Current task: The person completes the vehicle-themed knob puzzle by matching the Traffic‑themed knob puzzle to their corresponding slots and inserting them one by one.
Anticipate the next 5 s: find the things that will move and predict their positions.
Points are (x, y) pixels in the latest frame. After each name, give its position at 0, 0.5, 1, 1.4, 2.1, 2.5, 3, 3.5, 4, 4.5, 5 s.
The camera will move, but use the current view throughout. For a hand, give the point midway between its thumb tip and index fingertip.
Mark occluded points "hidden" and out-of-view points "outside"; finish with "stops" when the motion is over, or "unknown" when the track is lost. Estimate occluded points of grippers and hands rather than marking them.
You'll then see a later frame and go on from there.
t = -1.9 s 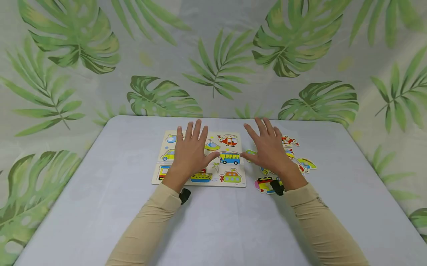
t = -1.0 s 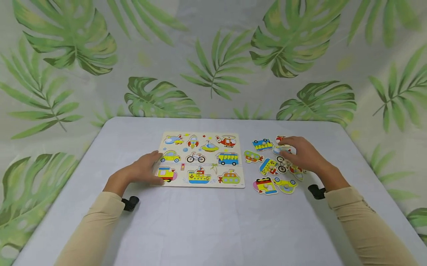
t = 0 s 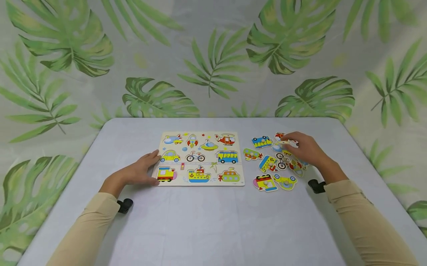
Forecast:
blue bus puzzle piece: (262, 141) (262, 141) (262, 141) (262, 141) (262, 141) (258, 141) (258, 143) (258, 142) (253, 137) (238, 148) (228, 157)
right hand: (284, 144) (283, 150) (283, 149) (281, 140) (264, 139) (262, 140) (260, 141) (261, 140) (255, 136) (241, 147) (230, 157)

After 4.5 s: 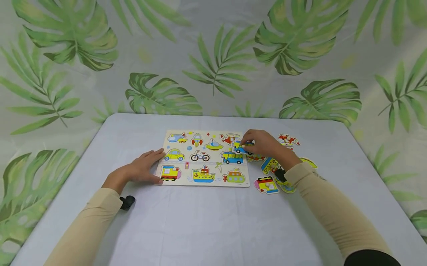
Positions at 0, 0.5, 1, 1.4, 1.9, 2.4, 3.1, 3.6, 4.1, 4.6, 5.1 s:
blue bus puzzle piece: (242, 149) (231, 157) stops
right hand: (244, 147) (233, 157) (233, 157) (233, 156) (232, 156) (246, 152) (277, 162) (264, 156) (254, 157) (254, 151) (252, 155)

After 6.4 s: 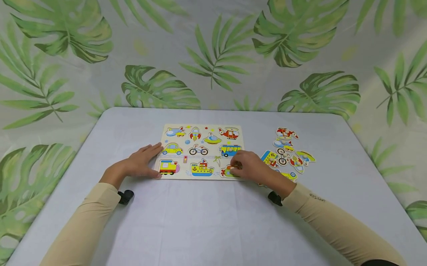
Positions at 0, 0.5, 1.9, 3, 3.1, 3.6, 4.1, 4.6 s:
yellow and blue ship puzzle piece: (270, 158) (270, 158) (267, 159) (263, 160) (263, 160) (259, 152) (242, 149) (223, 155)
right hand: (233, 170) (235, 168) (272, 160) (266, 158) (267, 158) (260, 150) (245, 147) (225, 152)

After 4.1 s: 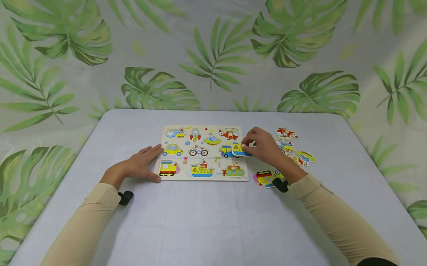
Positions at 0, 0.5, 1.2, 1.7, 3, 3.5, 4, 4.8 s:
yellow and blue ship puzzle piece: (242, 150) (223, 155) (202, 169) stops
right hand: (245, 147) (225, 153) (207, 167) (204, 167) (206, 165) (276, 134) (289, 135) (269, 178)

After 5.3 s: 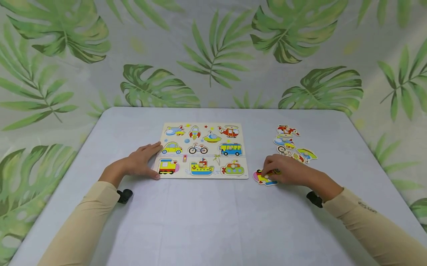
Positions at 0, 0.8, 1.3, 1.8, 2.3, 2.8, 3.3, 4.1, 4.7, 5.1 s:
red and yellow train puzzle piece: (266, 177) (257, 177) (257, 177) (256, 173) (256, 161) (232, 151) (201, 152) (183, 155) (171, 164) (168, 165)
right hand: (267, 178) (258, 175) (259, 177) (258, 172) (259, 162) (234, 151) (204, 151) (186, 154) (175, 162) (171, 163)

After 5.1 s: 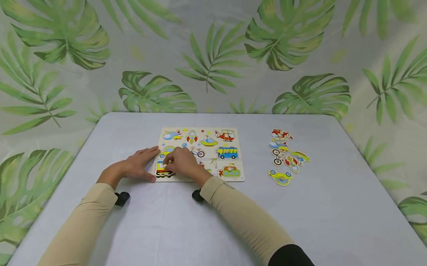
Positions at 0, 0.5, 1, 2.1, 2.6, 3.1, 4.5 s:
right hand: (169, 166) (169, 169) (169, 169) (254, 132) (278, 131) (281, 143) (278, 139)

